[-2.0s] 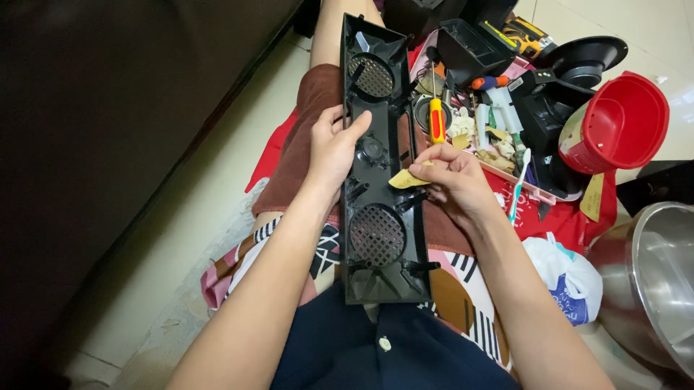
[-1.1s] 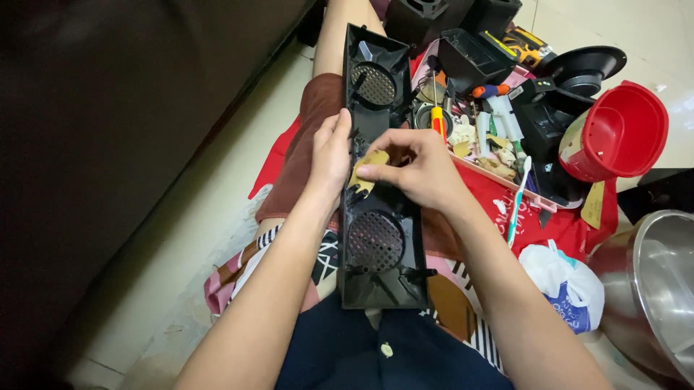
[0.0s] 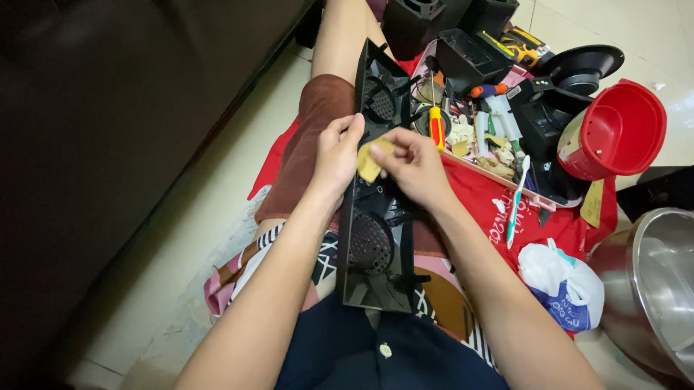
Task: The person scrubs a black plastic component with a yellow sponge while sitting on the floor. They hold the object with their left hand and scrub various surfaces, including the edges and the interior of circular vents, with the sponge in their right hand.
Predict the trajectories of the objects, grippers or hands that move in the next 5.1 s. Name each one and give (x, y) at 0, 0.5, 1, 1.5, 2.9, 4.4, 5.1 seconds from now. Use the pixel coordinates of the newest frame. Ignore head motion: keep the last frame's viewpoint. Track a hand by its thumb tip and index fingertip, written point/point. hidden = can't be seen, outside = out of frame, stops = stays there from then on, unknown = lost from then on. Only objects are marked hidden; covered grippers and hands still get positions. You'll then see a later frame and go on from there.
thin yellow sponge piece: (373, 158) (372, 170) (374, 172) (373, 168) (375, 186) (383, 159) (407, 186)
right hand: (371, 151)/(372, 145) (368, 164)/(368, 158) (367, 172)/(370, 163) (365, 166)/(370, 156) (370, 188)/(372, 177) (376, 153)/(383, 148) (401, 186)/(402, 177)

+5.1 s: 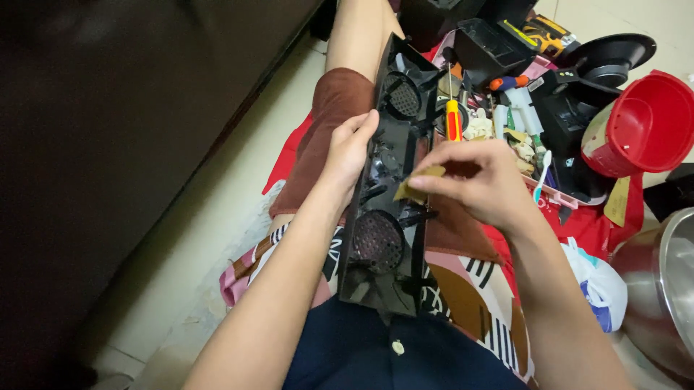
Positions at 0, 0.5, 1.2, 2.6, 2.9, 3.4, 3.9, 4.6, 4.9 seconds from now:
black plastic speaker panel: (391, 171) (391, 172) (397, 171) (399, 146) (399, 145) (400, 143) (400, 144) (401, 142) (408, 121)
thin yellow sponge piece: (419, 184) (384, 205) (386, 203) (395, 154) (395, 155) (404, 149) (398, 154) (400, 153) (424, 144)
left hand: (373, 110)/(375, 115) (373, 113)/(373, 118) (397, 119)/(377, 117) (390, 109)/(392, 119) (393, 111)/(391, 115) (390, 111)/(391, 117) (394, 109)/(389, 117) (399, 112)/(385, 109) (395, 116)/(378, 91)
right hand: (412, 185)/(413, 175) (376, 206)/(385, 198) (376, 202)/(390, 195) (388, 151)/(395, 149) (389, 150)/(395, 149) (399, 143)/(406, 144) (395, 150)/(403, 148) (398, 146)/(404, 146) (422, 135)/(428, 139)

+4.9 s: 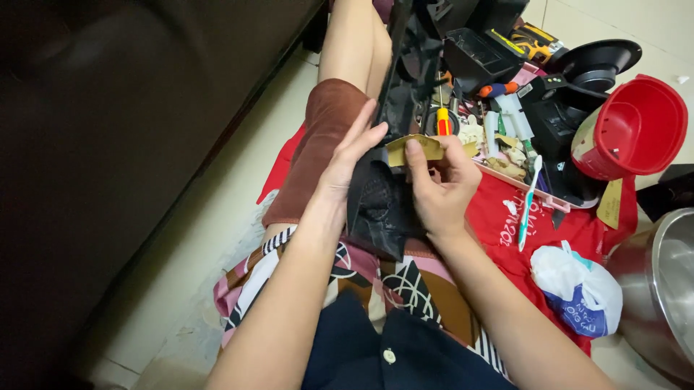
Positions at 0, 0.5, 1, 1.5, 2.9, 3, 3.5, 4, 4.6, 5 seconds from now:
black plastic speaker panel: (397, 128) (381, 125) stops
left hand: (383, 123)/(368, 99) (389, 125)/(349, 114) (397, 112)/(381, 126) (389, 112)/(388, 121) (388, 122)/(390, 128) (390, 123)/(391, 129) (389, 121)/(390, 127) (388, 122)/(389, 127) (388, 122)/(391, 127) (392, 118)/(382, 127)
right hand: (410, 141)/(416, 145) (416, 130)/(418, 151) (437, 133)/(431, 159) (418, 137)/(419, 161) (410, 144)/(414, 167) (428, 136)/(425, 160) (409, 143)/(415, 165) (405, 142)/(414, 169) (408, 142)/(417, 169) (403, 146)/(410, 172)

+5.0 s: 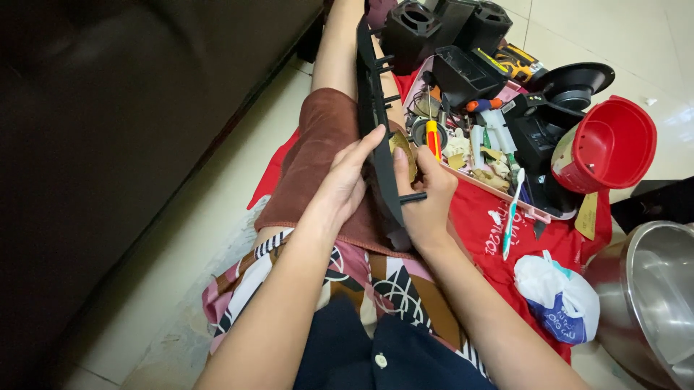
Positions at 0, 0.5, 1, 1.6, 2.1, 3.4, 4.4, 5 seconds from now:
right hand: (399, 151)/(405, 176) (400, 151)/(408, 177) (414, 143)/(417, 170) (410, 145)/(412, 171) (401, 156)/(407, 182) (403, 146)/(410, 175) (406, 148)/(411, 178) (411, 145)/(413, 175)

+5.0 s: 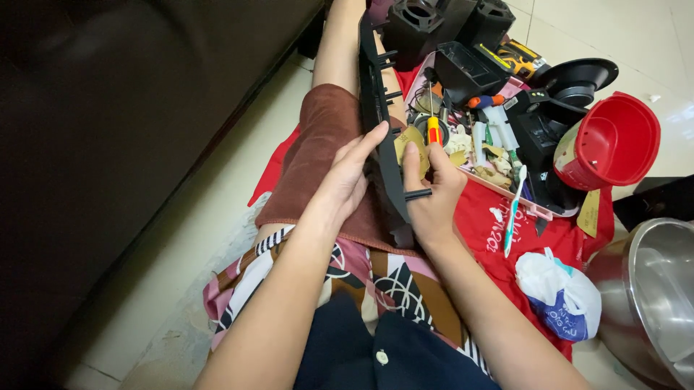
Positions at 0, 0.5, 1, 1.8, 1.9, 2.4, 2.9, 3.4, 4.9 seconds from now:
thin yellow sponge piece: (410, 149) (407, 153) (415, 156) (393, 167) (392, 170) (381, 176) (374, 186) (384, 196) (422, 192)
left hand: (394, 115)/(369, 129) (391, 121)/(377, 130) (396, 139)/(399, 132) (391, 137)/(387, 137) (389, 131)/(367, 135) (374, 130)/(347, 116) (369, 130)/(346, 115) (376, 126)/(351, 108) (388, 127)/(357, 114)
right hand: (415, 142)/(416, 172) (402, 148)/(406, 175) (403, 151)/(409, 174) (384, 169)/(393, 167) (384, 172)/(392, 170) (372, 181)/(385, 178) (374, 201)/(375, 184) (379, 205)/(380, 193) (416, 190)/(427, 199)

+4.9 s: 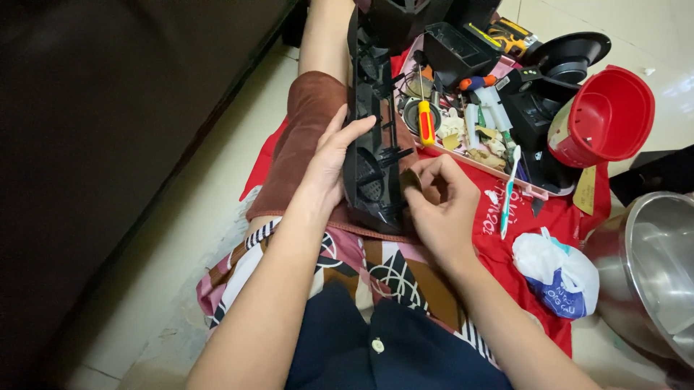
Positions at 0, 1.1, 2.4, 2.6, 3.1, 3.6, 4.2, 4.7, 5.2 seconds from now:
black plastic speaker panel: (372, 124) (351, 107) (354, 106) (355, 108) (358, 106) (358, 104) (356, 105) (360, 106) (366, 111)
thin yellow sponge piece: (411, 181) (408, 175) (400, 181) (399, 182) (412, 175) (404, 183) (416, 177) (397, 185) (413, 176)
left hand: (375, 116)/(344, 105) (363, 110)/(317, 93) (367, 110)/(323, 91) (370, 111)/(326, 92) (373, 106)/(329, 87) (373, 110)/(330, 92) (369, 112)/(328, 96) (376, 116)/(329, 100) (376, 120)/(334, 105)
right hand: (405, 179)/(417, 187) (411, 176)/(409, 159) (415, 177)/(407, 168) (415, 176)/(407, 166) (428, 172)/(419, 161) (419, 178)/(406, 168) (430, 174)/(421, 163) (411, 184)/(400, 175) (420, 175)/(418, 162)

